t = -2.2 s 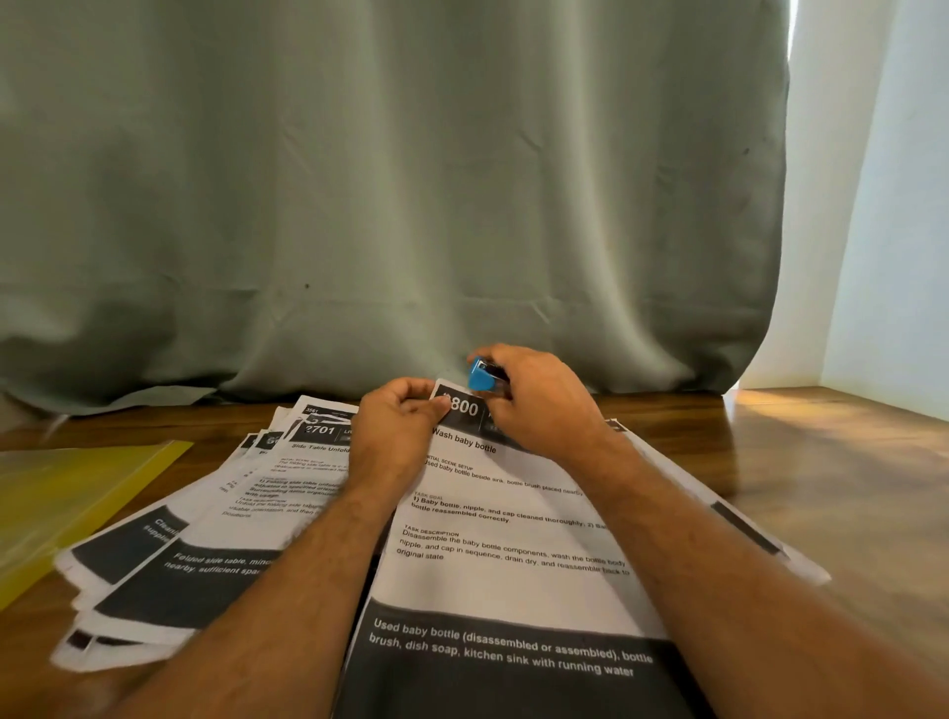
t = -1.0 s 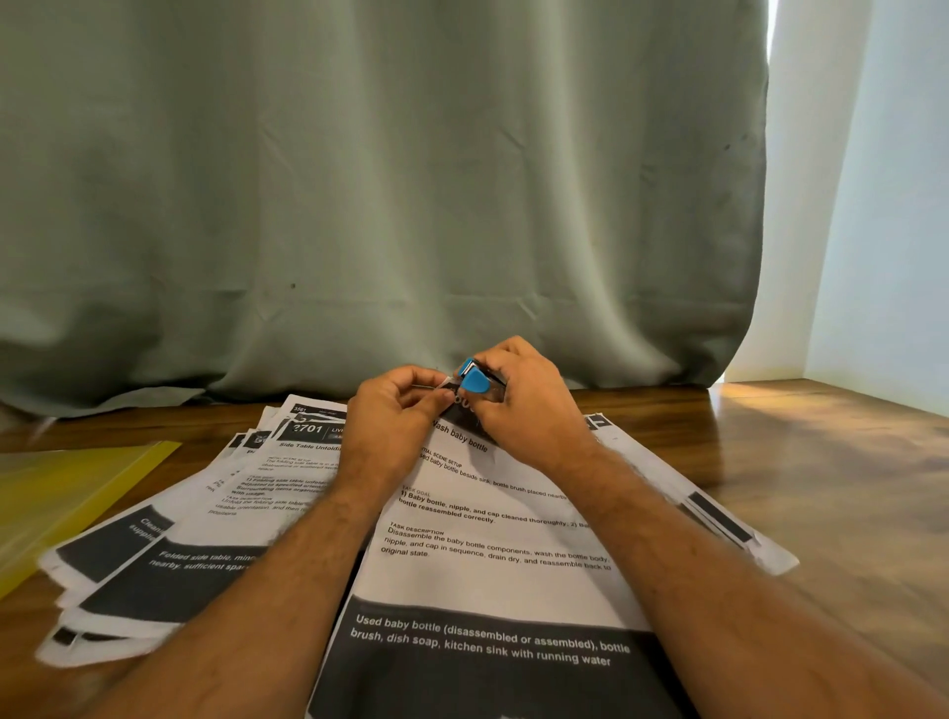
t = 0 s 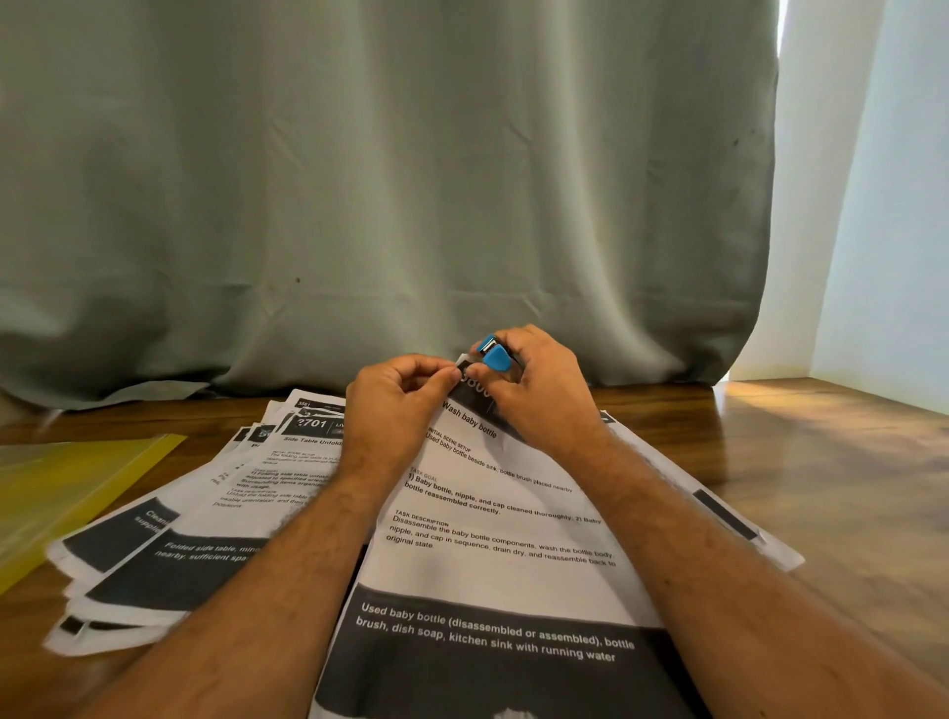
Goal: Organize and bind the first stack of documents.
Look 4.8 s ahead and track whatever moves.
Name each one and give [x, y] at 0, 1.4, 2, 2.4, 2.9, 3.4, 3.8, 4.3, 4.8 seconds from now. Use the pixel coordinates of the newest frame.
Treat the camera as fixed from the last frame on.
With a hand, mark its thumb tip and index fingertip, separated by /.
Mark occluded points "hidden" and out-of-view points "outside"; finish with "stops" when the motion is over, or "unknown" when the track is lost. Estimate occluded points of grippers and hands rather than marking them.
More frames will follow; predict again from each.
blue and silver stapler: [497, 356] [500, 390] [499, 391] [497, 391] [488, 391] [570, 394] hidden hidden hidden
paper packet headed 3800: [489, 549] [501, 559] [501, 559] [502, 560] [506, 557] [507, 559] [506, 557] [503, 555] [503, 520]
left hand: [455, 370]/[455, 368] [472, 385]/[476, 380] [473, 392]/[476, 386] [467, 392]/[472, 382] [464, 392]/[472, 383] [430, 400]/[447, 394] [437, 382]/[439, 396] [420, 385]/[424, 388] [385, 373]/[385, 377]
right hand: [474, 365]/[483, 351] [466, 411]/[482, 370] [466, 409]/[480, 375] [473, 409]/[481, 375] [478, 397]/[477, 374] [545, 400]/[569, 408] [549, 429]/[579, 434] [550, 368]/[562, 396] [553, 432]/[530, 432]

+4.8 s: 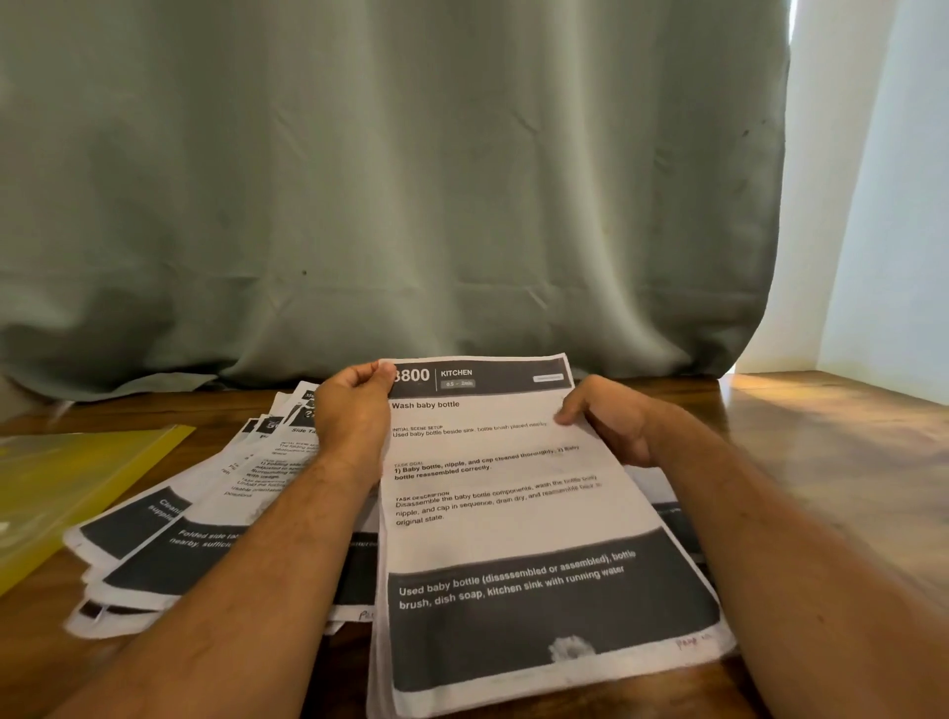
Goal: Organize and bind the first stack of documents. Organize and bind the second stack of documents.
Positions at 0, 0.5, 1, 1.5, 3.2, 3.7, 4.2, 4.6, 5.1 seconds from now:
blue and silver stapler: hidden hidden [606, 441] [606, 441] [766, 462] [743, 461] [717, 460] stops
paper packet headed 3800: [512, 511] [629, 463] outside [934, 506] [700, 476] stops
printed sheet headed 2701: [237, 501] [237, 501] [237, 501] [237, 501] [237, 501] [237, 501] [321, 522] [307, 519] [296, 541]
left hand: [392, 366]/[393, 370] [509, 403]/[523, 400] [748, 419]/[760, 418] [709, 425]/[668, 378] [510, 455]/[486, 426] [441, 411]/[430, 402] [332, 457]/[286, 449] [311, 456]/[261, 451] [309, 447]/[261, 436]
right hand: [560, 424]/[537, 424] [651, 378]/[663, 393] [914, 403]/[887, 373] [903, 470]/[868, 426] [766, 433]/[765, 429] [604, 420]/[602, 428] [361, 462]/[361, 443] [359, 487]/[362, 474] [357, 497]/[352, 480]

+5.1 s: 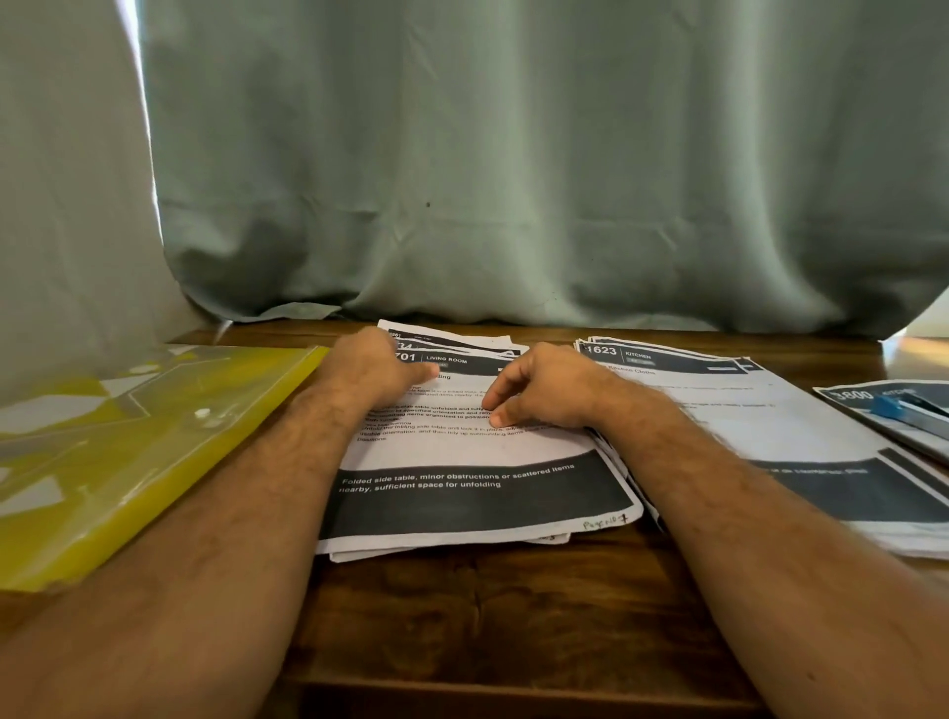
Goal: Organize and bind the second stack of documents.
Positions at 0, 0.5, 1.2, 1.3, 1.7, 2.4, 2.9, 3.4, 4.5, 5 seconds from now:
printed sheet headed 2701: [460, 445] [462, 442] [460, 427] [459, 426] [457, 416] [482, 410] [472, 452] [469, 453] [464, 421] [482, 391]
printed sheet headed 34 Kitchen: [437, 347] [439, 349] [432, 309] [433, 307] hidden hidden [449, 367] [446, 370] [440, 317] [443, 292]
left hand: [439, 371]/[394, 358] [434, 382]/[385, 339] [391, 335]/[386, 330] [393, 328]/[388, 329] [378, 306]/[379, 309] [412, 313]/[428, 312] [416, 353]/[403, 346] [422, 364]/[385, 335] [368, 298]/[372, 302] [382, 305]/[399, 309]
right hand: [488, 420]/[482, 405] [487, 422]/[481, 405] [539, 387]/[516, 354] [535, 392]/[513, 359] [562, 359]/[538, 333] [520, 343]/[516, 278] [505, 417]/[499, 409] [495, 418]/[488, 411] [494, 382]/[488, 383] [511, 305]/[499, 294]

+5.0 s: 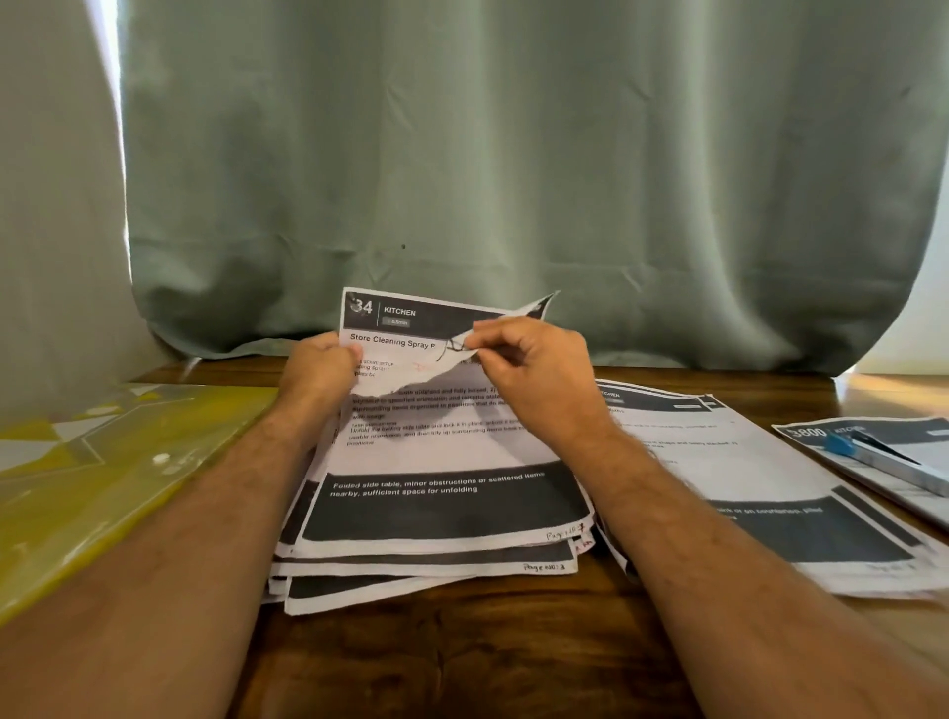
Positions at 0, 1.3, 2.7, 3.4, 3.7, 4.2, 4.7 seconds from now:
printed sheet headed 2701: [442, 445] [435, 436] [424, 507] [419, 499] [423, 504] [418, 506] [412, 472]
printed sheet headed 34 Kitchen: [415, 334] [377, 292] hidden hidden hidden hidden hidden
Dressing Table sheet with smiley stamps: hidden hidden hidden hidden [393, 410] [388, 406] [398, 359]
left hand: [354, 345]/[372, 349] [366, 345]/[397, 337] [384, 411]/[354, 389] [381, 383]/[395, 382] [369, 388]/[365, 392] [360, 416]/[338, 381] [364, 345]/[346, 327]
right hand: [480, 349]/[469, 337] [488, 324]/[498, 270] [458, 448]/[454, 440] [452, 413]/[454, 409] [454, 449]/[459, 442] [451, 456]/[440, 415] [456, 378]/[436, 375]

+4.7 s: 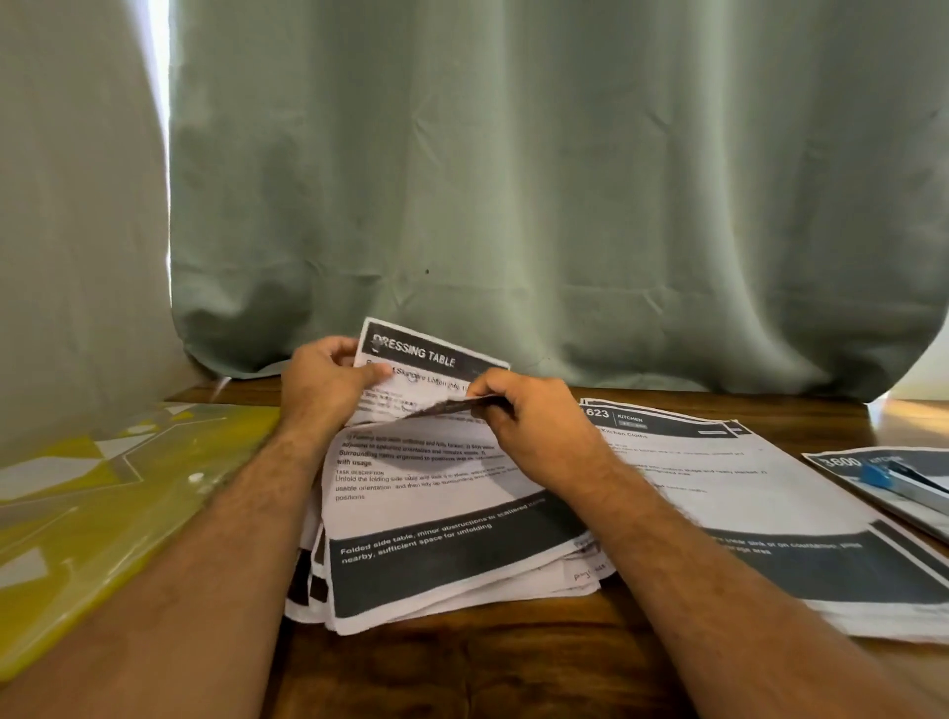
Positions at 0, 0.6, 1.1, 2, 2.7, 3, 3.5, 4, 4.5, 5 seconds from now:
printed sheet headed 2701: [445, 501] [455, 498] [454, 468] [432, 476] stops
Dressing Table sheet with smiley stamps: [423, 383] [417, 341] [464, 318] [452, 311] [518, 362] [502, 406] [497, 423] [530, 459] [586, 482] [736, 522]
left hand: [390, 369]/[373, 351] [343, 297]/[342, 289] [404, 321]/[422, 304] [343, 320]/[345, 269] [461, 335]/[478, 330] [445, 372]/[459, 369] [458, 401]/[458, 365] [488, 411]/[489, 409] [496, 437]/[501, 452] [610, 456]/[584, 452]
right hand: [480, 402]/[461, 400] [474, 406]/[459, 398] [495, 358]/[536, 271] [497, 362]/[491, 338] [574, 289]/[558, 261] [583, 318]/[568, 307] [573, 335]/[563, 313] [587, 325]/[569, 316] [637, 347]/[607, 346] [740, 409]/[726, 405]

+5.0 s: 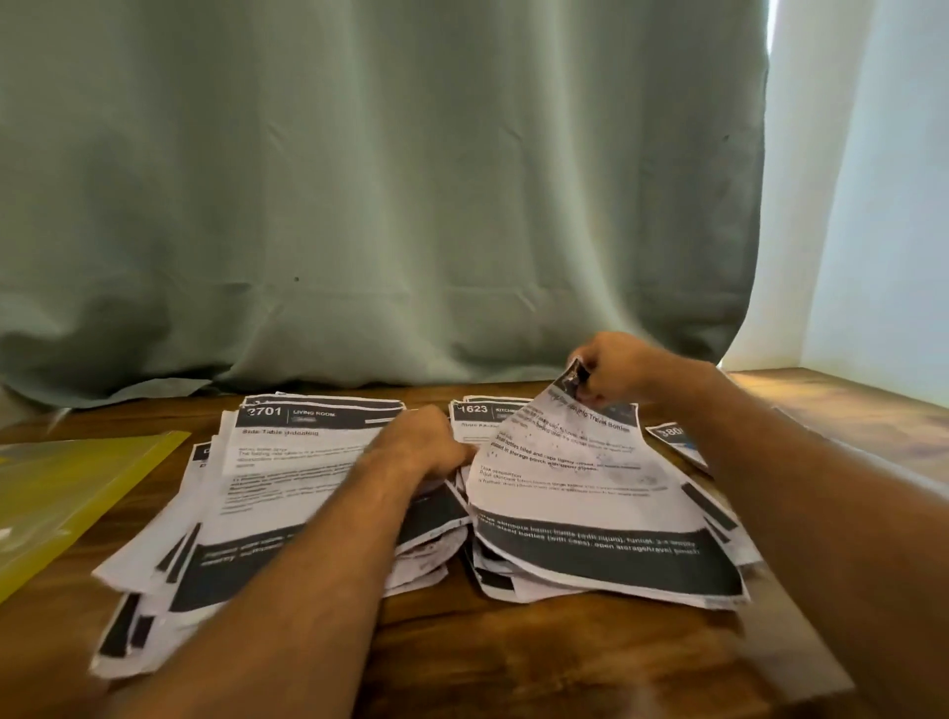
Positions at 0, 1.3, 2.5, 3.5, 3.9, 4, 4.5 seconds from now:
Dressing Table sheet with smiley stamps: [586, 497] [562, 434] [579, 420] [588, 435] [585, 443] [589, 448] [589, 460]
printed sheet headed 1623: [489, 437] [505, 485] [510, 450] [512, 461] [511, 472] [514, 478] [525, 495]
printed sheet headed 2104: hidden hidden [550, 549] [550, 549] [550, 549] [550, 549] [518, 529]
left hand: [480, 450]/[458, 449] [469, 425]/[464, 409] [489, 455]/[466, 432] [479, 436]/[470, 447] [489, 447]/[480, 446] [490, 445]/[475, 445] [489, 442]/[473, 405]
right hand: [587, 396]/[573, 393] [571, 345]/[566, 365] [605, 325]/[597, 315] [613, 345]/[611, 341] [598, 368]/[592, 363] [596, 372]/[589, 367] [579, 380]/[574, 375]

